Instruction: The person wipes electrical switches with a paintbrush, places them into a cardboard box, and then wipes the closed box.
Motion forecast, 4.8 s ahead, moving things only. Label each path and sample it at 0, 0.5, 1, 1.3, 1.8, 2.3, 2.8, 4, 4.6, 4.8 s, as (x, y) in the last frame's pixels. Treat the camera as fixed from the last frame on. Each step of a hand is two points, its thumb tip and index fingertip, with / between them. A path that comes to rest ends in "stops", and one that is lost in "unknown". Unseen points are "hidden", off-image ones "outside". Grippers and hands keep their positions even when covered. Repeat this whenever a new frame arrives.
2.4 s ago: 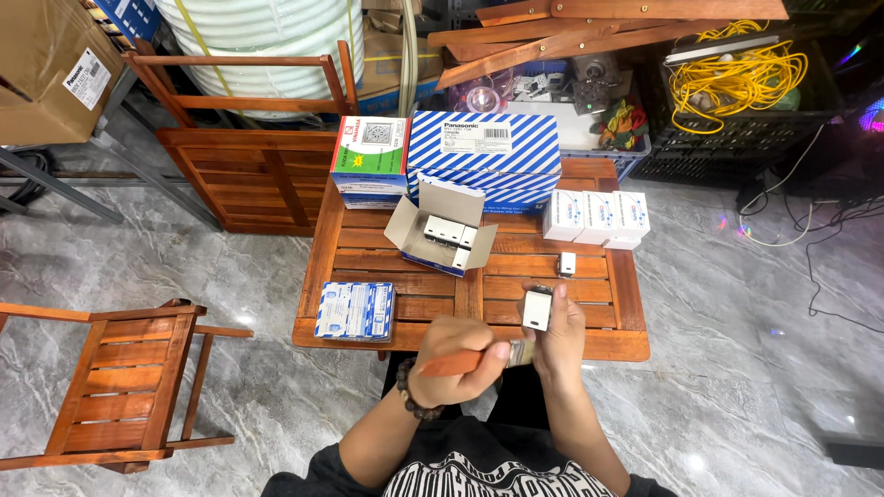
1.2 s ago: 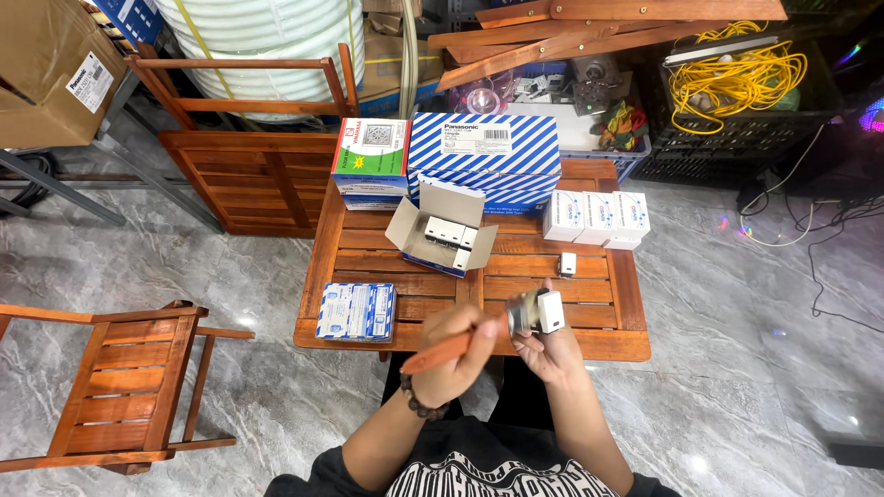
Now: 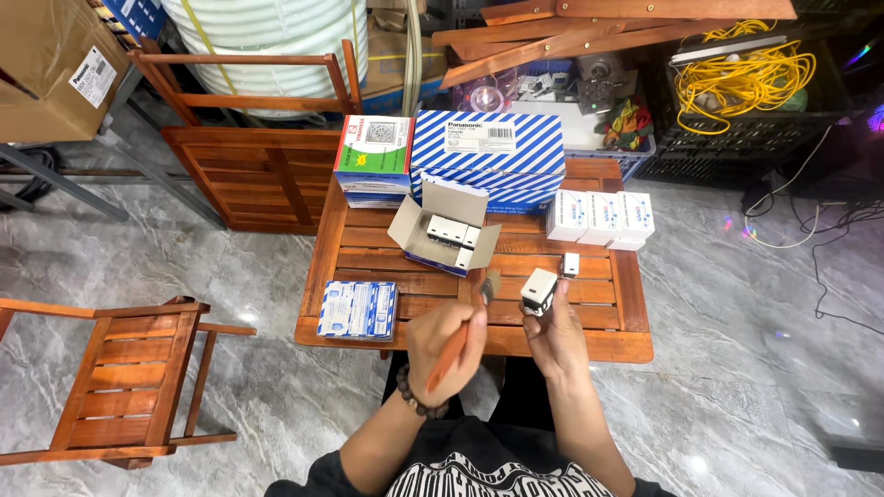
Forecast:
paintbrush with orange wooden handle: (461, 334) (474, 352) (458, 324) (456, 306) (467, 319) (457, 318) (444, 313) (504, 309) stops
white and black electrical switch: (539, 290) (539, 288) (549, 281) (546, 276) (543, 279) (531, 282) (526, 284) (571, 280) (544, 293) (520, 300)
left hand: (476, 315)/(479, 328) (501, 334)/(501, 348) (480, 305)/(487, 310) (468, 295)/(479, 283) (478, 307)/(495, 293) (462, 303)/(482, 297) (445, 298)/(467, 300) (499, 315)/(512, 304) (494, 311)/(509, 271) (519, 337)/(510, 263)
right hand: (566, 277)/(539, 285) (565, 280)/(537, 289) (576, 279)/(548, 283) (555, 282)/(544, 276) (549, 287)/(535, 275) (545, 287)/(516, 293) (540, 289)/(506, 291) (593, 281)/(585, 258) (558, 287)/(545, 267) (536, 297)/(531, 265)

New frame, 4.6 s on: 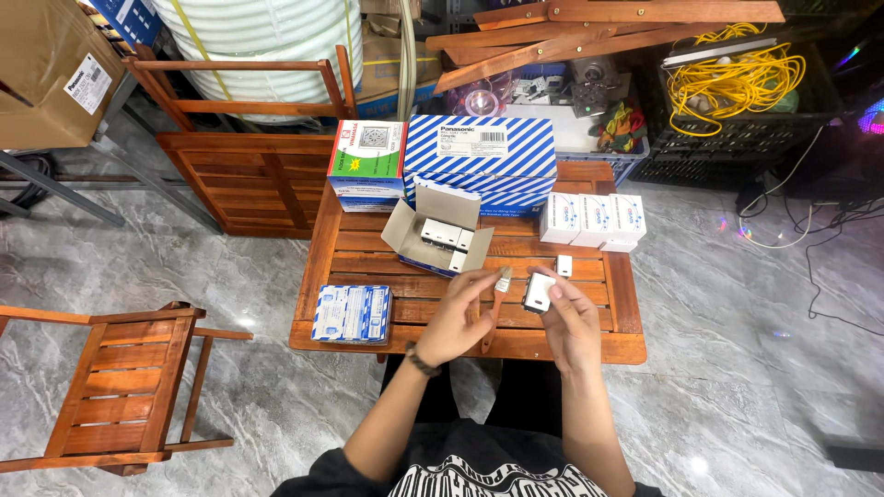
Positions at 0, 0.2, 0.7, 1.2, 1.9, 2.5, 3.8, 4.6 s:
white and black electrical switch: (539, 293) (513, 302) (509, 321) (510, 313) (510, 322) (506, 318) (435, 236) (444, 255)
left hand: (489, 311)/(504, 271) (514, 337)/(504, 263) (524, 335)/(522, 287) (523, 326)/(516, 286) (520, 329)/(516, 294) (517, 329)/(515, 292) (447, 251)/(433, 217) (438, 258)/(435, 263)
right hand: (553, 287)/(540, 267) (531, 297)/(526, 265) (523, 302)/(524, 261) (504, 333)/(520, 262) (524, 294)/(511, 268) (498, 333)/(505, 272) (518, 320)/(544, 261) (576, 352)/(583, 325)

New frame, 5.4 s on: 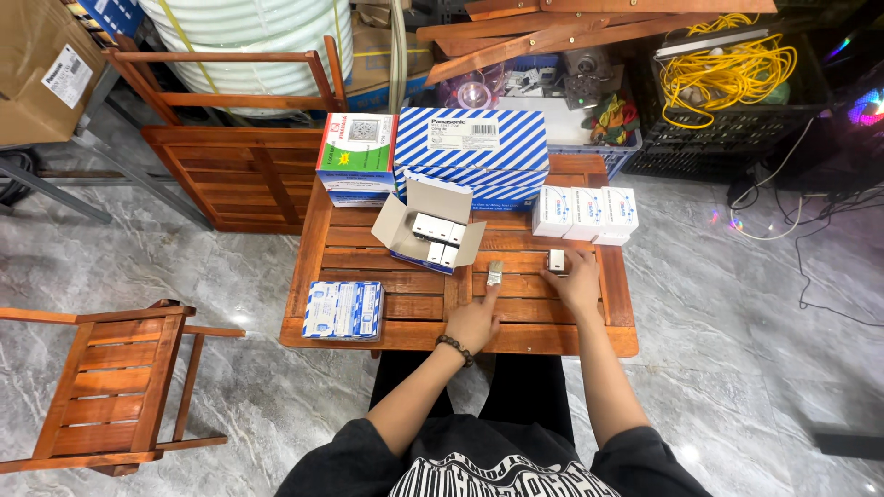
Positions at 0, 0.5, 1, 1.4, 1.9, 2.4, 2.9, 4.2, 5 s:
paintbrush with orange wooden handle: (490, 297) (478, 341) (399, 315) (426, 339) (479, 323) (434, 308) (455, 321) (457, 323) (441, 314)
white and black electrical switch: (557, 260) (545, 261) (518, 271) (509, 273) (507, 276) (504, 283) (508, 279) (507, 282) (498, 275)
left hand: (499, 319)/(497, 285) (482, 362)/(493, 325) (396, 328)/(401, 303) (444, 332)/(453, 319) (496, 307)/(496, 301) (445, 296)/(453, 309) (483, 303)/(482, 320) (478, 302)/(480, 344) (458, 292)/(470, 288)
right hand: (540, 274)/(560, 252) (529, 275)/(542, 238) (533, 270)/(516, 244) (524, 266)/(496, 253) (523, 270)/(500, 262) (522, 268)/(494, 273) (535, 266)/(488, 274) (534, 268)/(490, 271) (514, 284)/(506, 256)

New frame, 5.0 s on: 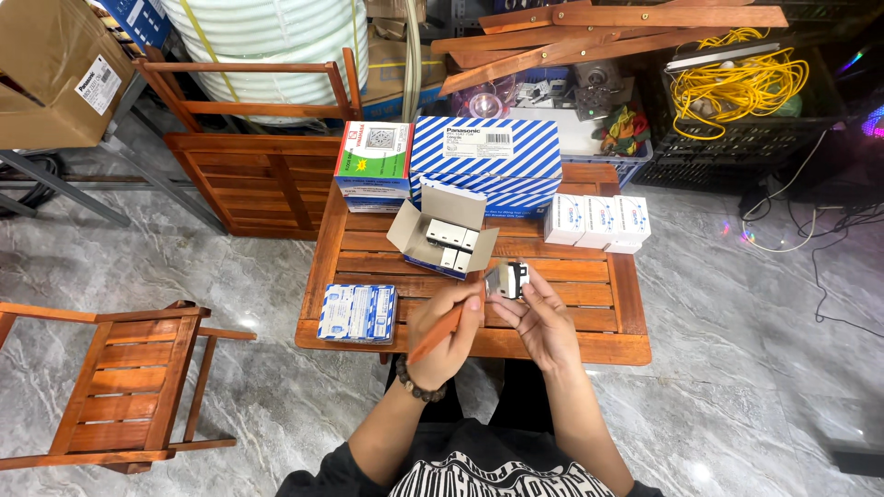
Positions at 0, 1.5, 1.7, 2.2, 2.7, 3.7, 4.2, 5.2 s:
paintbrush with orange wooden handle: (459, 316) (474, 327) (470, 323) (477, 334) (451, 317) (453, 304) stops
white and black electrical switch: (512, 280) (518, 300) (519, 299) (521, 298) (510, 296) (516, 305) (517, 301) (517, 310)
left hand: (474, 295)/(485, 292) (496, 313)/(504, 320) (498, 322)/(500, 334) (494, 322)/(500, 334) (464, 296)/(471, 305) (469, 288)/(473, 301) (450, 294)/(461, 301) (467, 294)/(469, 314)
right hand: (527, 290)/(519, 263) (531, 300)/(525, 297) (538, 297)/(531, 295) (542, 294)/(533, 294) (524, 302)/(518, 286) (517, 313)/(513, 288) (535, 307)/(520, 282) (497, 320)/(513, 295)

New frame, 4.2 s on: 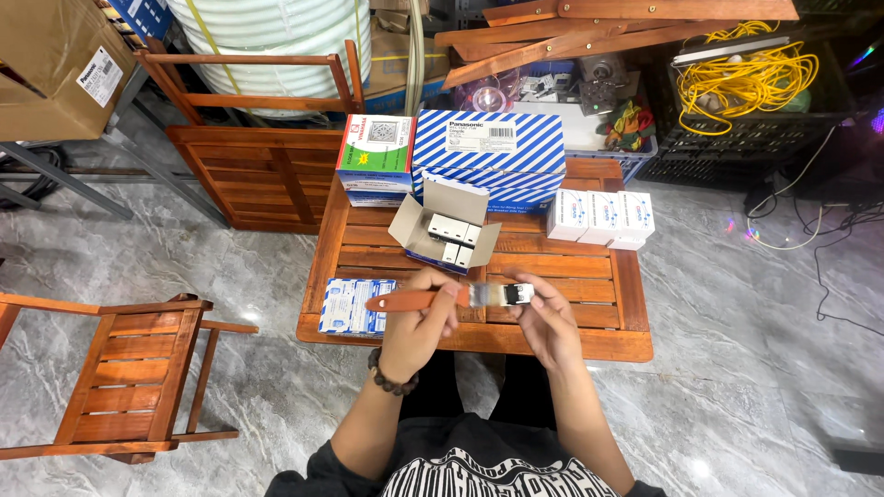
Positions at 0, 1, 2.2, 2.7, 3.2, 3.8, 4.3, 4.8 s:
paintbrush with orange wooden handle: (442, 298) (447, 301) (455, 299) (461, 307) (446, 287) (474, 311) (448, 285) (463, 289)
left hand: (450, 286)/(461, 293) (467, 285)/(468, 306) (472, 287)/(472, 304) (482, 298)/(479, 313) (462, 276)/(469, 290) (507, 306)/(495, 318) (467, 265)/(465, 284) (492, 286)/(489, 267)
right hand: (536, 299)/(520, 275) (497, 312)/(513, 288) (504, 313)/(507, 290) (500, 319)/(531, 268) (494, 319)/(541, 261) (495, 320)/(533, 268) (500, 316)/(538, 268) (495, 315)/(525, 272)

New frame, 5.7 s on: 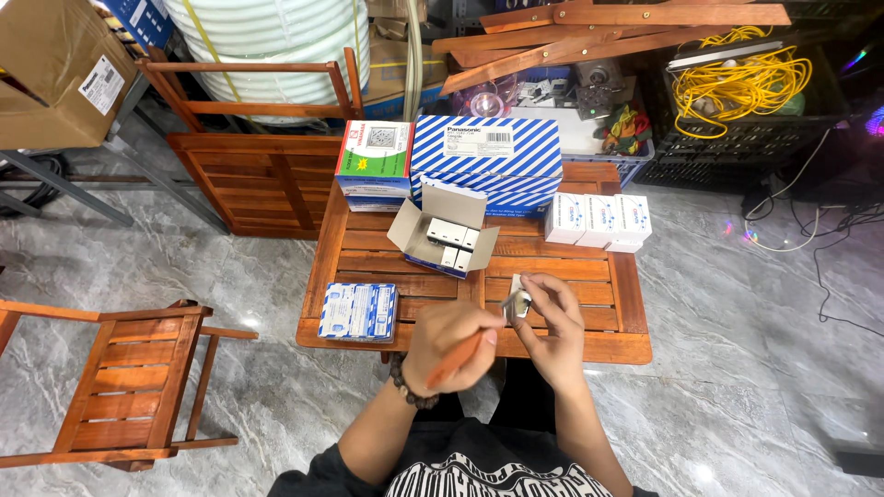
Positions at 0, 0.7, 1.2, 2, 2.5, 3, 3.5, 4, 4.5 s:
paintbrush with orange wooden handle: (477, 344) (477, 347) (441, 327) (479, 351) (465, 327) (465, 322) (463, 328) (462, 330) (468, 307)
white and black electrical switch: (519, 297) (509, 300) (529, 313) (527, 316) (534, 317) (534, 316) (541, 314) (545, 309) (537, 289)
left hand: (490, 330)/(507, 328) (496, 333)/(494, 347) (459, 319)/(471, 326) (505, 344)/(505, 355) (486, 313)/(489, 321) (483, 307)/(488, 315) (480, 317)/(486, 313) (486, 314)/(495, 321) (501, 309)/(493, 287)
right hand: (514, 311)/(525, 277) (508, 317)/(518, 278) (539, 323)/(526, 293) (552, 293)/(530, 288) (557, 298)/(537, 290) (558, 297)/(539, 288) (561, 305)/(550, 290) (569, 299)/(561, 285) (563, 283)/(548, 281)

